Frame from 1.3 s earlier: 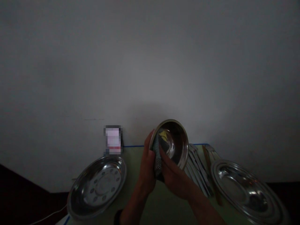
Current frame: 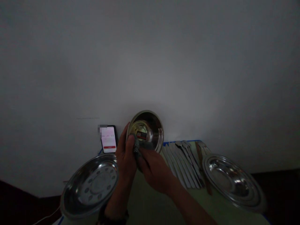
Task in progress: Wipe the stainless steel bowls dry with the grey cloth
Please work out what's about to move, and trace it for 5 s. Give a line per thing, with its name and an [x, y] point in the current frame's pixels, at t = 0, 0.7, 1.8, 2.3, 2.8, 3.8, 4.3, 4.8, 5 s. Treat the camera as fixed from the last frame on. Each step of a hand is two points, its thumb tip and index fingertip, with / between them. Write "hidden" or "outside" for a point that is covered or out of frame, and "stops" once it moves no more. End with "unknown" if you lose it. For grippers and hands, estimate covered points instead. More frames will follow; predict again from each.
steel bowl with sticker label: [145, 134] [156, 142] [202, 149] [204, 158] [222, 167] [238, 188] stops
stack of nested steel bowls: [233, 181] [233, 181] [240, 184] [232, 164] [220, 168] [229, 177] [238, 185] stops
grey cloth: [138, 152] [154, 179] stops
left hand: [131, 135]/[130, 125] [140, 133]/[140, 126] [183, 138]/[180, 133] [191, 141]/[190, 137] [200, 144]/[203, 144] [201, 160]/[196, 156] [129, 162]/[123, 165] [121, 187]/[121, 181] [121, 176]/[119, 176]
right hand: [138, 160]/[131, 150] [181, 163]/[176, 159] [253, 173]/[246, 168] [253, 155]/[246, 149] [228, 156]/[221, 150] [228, 166]/[223, 158] [168, 188]/[164, 176] [156, 184]/[155, 177] [160, 197]/[154, 181]

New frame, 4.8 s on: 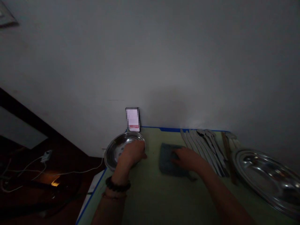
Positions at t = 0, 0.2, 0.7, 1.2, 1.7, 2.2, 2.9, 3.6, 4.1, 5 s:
grey cloth: [172, 160] [172, 160] [170, 158] [180, 166] [171, 145] [179, 135] [178, 139] [211, 118] [185, 134] [186, 138]
steel bowl with dotted base: [123, 151] [124, 149] [142, 128] [155, 146] [165, 149] [166, 138] [168, 135] [171, 139] [178, 146] [173, 132]
left hand: [144, 157]/[144, 153] [144, 148]/[143, 148] [132, 122]/[136, 121] [121, 121]/[126, 139] [150, 137]/[148, 149] [148, 126]/[150, 115] [151, 121]/[158, 124] [156, 122]/[162, 122] [161, 137]/[167, 125] [159, 133]/[157, 112]
right hand: [174, 161]/[173, 156] [178, 172]/[172, 159] [174, 176]/[171, 158] [175, 150]/[174, 151] [181, 136]/[175, 139] [178, 139]/[182, 131] [187, 161]/[180, 142] [209, 129]/[206, 121] [182, 139]/[195, 117] [184, 133]/[184, 131]

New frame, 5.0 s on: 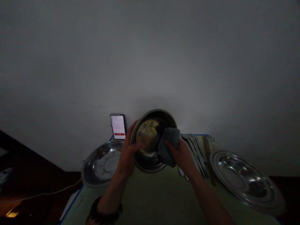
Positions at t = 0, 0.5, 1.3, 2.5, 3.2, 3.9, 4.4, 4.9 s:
grey cloth: [169, 145] [167, 144] [170, 139] [158, 157] [158, 150] [155, 152] [157, 150] [161, 159]
steel bowl with dotted base: [154, 141] [160, 174] [162, 147] hidden [155, 137] [169, 148] [152, 134] [157, 143]
left hand: [140, 143]/[139, 121] [158, 155]/[162, 140] [157, 138]/[154, 129] unknown
right hand: [167, 140]/[168, 138] [169, 146]/[168, 140] [173, 144]/[168, 138] [153, 153]/[149, 141] [160, 153]/[156, 145] [153, 163]/[145, 146] [163, 158]/[154, 154] [175, 165]/[161, 160]

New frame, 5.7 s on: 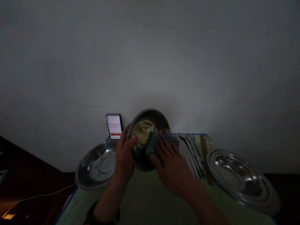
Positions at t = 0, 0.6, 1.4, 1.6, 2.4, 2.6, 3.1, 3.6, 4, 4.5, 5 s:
grey cloth: [157, 143] [159, 139] [157, 136] [164, 138] [179, 136] [182, 135] [166, 144] [170, 133] [174, 132] [172, 131] [170, 132]
steel bowl with dotted base: [149, 139] [167, 151] [142, 133] [146, 135] [161, 144] [169, 160] [152, 128] [151, 130] [153, 133] [154, 128] [154, 122]
left hand: [137, 135]/[135, 124] [148, 136]/[154, 131] [131, 141]/[122, 125] [135, 147]/[122, 129] [148, 153]/[145, 127] [153, 159]/[157, 133] [148, 143]/[126, 125] [140, 134]/[137, 118] [137, 127]/[131, 117] [142, 130]/[138, 118] [145, 125]/[130, 113]
right hand: [151, 156]/[155, 144] [149, 154]/[149, 137] [156, 146]/[156, 145] [162, 138]/[169, 139] [175, 134]/[174, 133] [177, 138]/[177, 135] [167, 133]/[164, 134] [167, 125]/[172, 125] [170, 123]/[172, 128] [169, 124]/[173, 126] [170, 121]/[172, 124]

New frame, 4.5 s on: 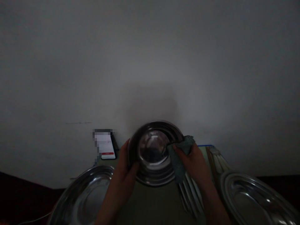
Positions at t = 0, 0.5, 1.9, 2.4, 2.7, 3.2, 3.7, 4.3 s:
grey cloth: [179, 155] [176, 156] [175, 157] [180, 164] [173, 153] [171, 151] [175, 154] [174, 145]
steel bowl with dotted base: [156, 153] [155, 145] [156, 146] [157, 182] [156, 138] [157, 144] [155, 150] [155, 173]
left hand: [139, 158]/[134, 140] [143, 153]/[123, 135] [147, 161]/[123, 134] [143, 170]/[145, 146] [150, 158]/[129, 135] [145, 160]/[134, 136] [147, 161]/[124, 134] [143, 175]/[141, 144]
right hand: [174, 145]/[179, 145] [175, 141]/[177, 143] [173, 141]/[174, 140] [171, 154]/[177, 150] [170, 143]/[177, 139] [166, 145]/[175, 138] [177, 138]/[181, 139] [174, 146]/[174, 144]

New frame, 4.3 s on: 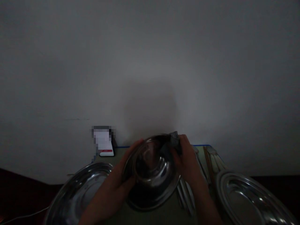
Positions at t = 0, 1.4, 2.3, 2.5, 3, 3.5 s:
grey cloth: [172, 144] [164, 154] [168, 153] [177, 153] [171, 155] [178, 157]
steel bowl with dotted base: [152, 171] [142, 143] [148, 148] [155, 170] [152, 150] [157, 181]
left hand: [140, 172]/[139, 143] [137, 157]/[103, 135] [142, 162]/[117, 134] [140, 180]/[136, 139] [147, 169]/[120, 135] [143, 187]/[139, 142]
right hand: [172, 145]/[172, 143] [166, 143]/[168, 142] [171, 143]/[172, 142] [176, 146]/[176, 143] [172, 141]/[174, 139] [173, 147]/[174, 143]

